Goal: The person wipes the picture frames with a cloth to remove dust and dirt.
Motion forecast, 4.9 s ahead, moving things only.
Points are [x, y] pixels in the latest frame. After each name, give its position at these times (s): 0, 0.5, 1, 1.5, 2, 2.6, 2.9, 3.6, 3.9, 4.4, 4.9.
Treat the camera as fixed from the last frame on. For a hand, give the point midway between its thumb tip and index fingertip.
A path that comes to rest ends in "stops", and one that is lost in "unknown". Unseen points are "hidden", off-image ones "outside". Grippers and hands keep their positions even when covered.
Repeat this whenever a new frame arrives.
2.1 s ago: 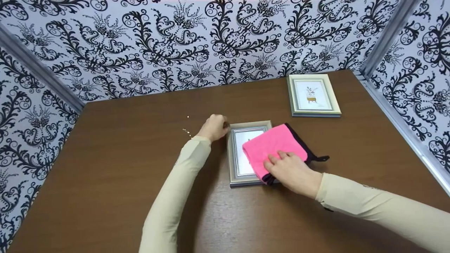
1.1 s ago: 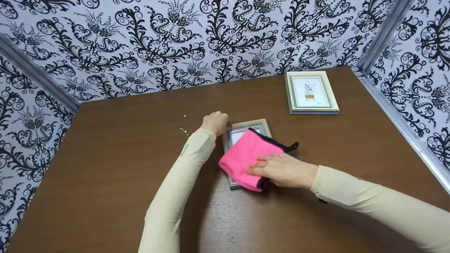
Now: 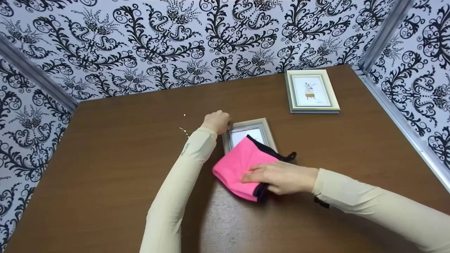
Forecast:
pink cloth with black trim: [246, 167] [282, 161] [296, 172] [292, 162] [249, 181] [296, 158] [276, 164] [240, 146] [236, 137] [247, 160] [245, 169]
left hand: [229, 128] [229, 128] [229, 127] [220, 126] [221, 127] [223, 127] [222, 127] stops
right hand: [255, 183] [287, 178] [294, 187] [285, 178] [252, 196] [295, 174] [280, 176] [236, 160] [232, 151] [252, 176] [243, 191]

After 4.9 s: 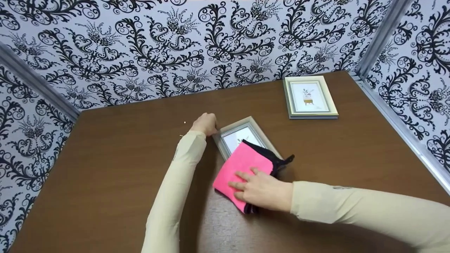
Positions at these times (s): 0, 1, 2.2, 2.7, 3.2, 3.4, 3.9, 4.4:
gray picture frame: [248, 150] [248, 149] [248, 149] [248, 149] [249, 148] [249, 149] [250, 148] [258, 154]
pink cloth with black trim: [245, 175] [235, 152] [233, 146] [248, 171] [258, 163] [270, 144] [281, 131] [272, 125]
left hand: [218, 134] [216, 130] [217, 131] [218, 133] [219, 137] [225, 147] [251, 179] [245, 184]
right hand: [243, 198] [228, 171] [227, 166] [246, 192] [267, 170] [280, 152] [293, 130] [283, 126]

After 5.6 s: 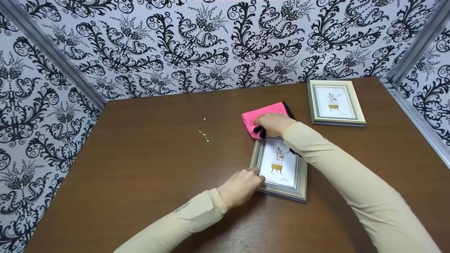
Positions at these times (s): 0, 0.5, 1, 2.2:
gray picture frame: [280, 164] [279, 163] [280, 163] [260, 126]
pink cloth with black trim: [267, 119] [256, 129] [261, 123] [310, 122]
left hand: [257, 185] [254, 185] [255, 185] [245, 150]
right hand: [262, 132] [255, 149] [259, 137] [324, 123]

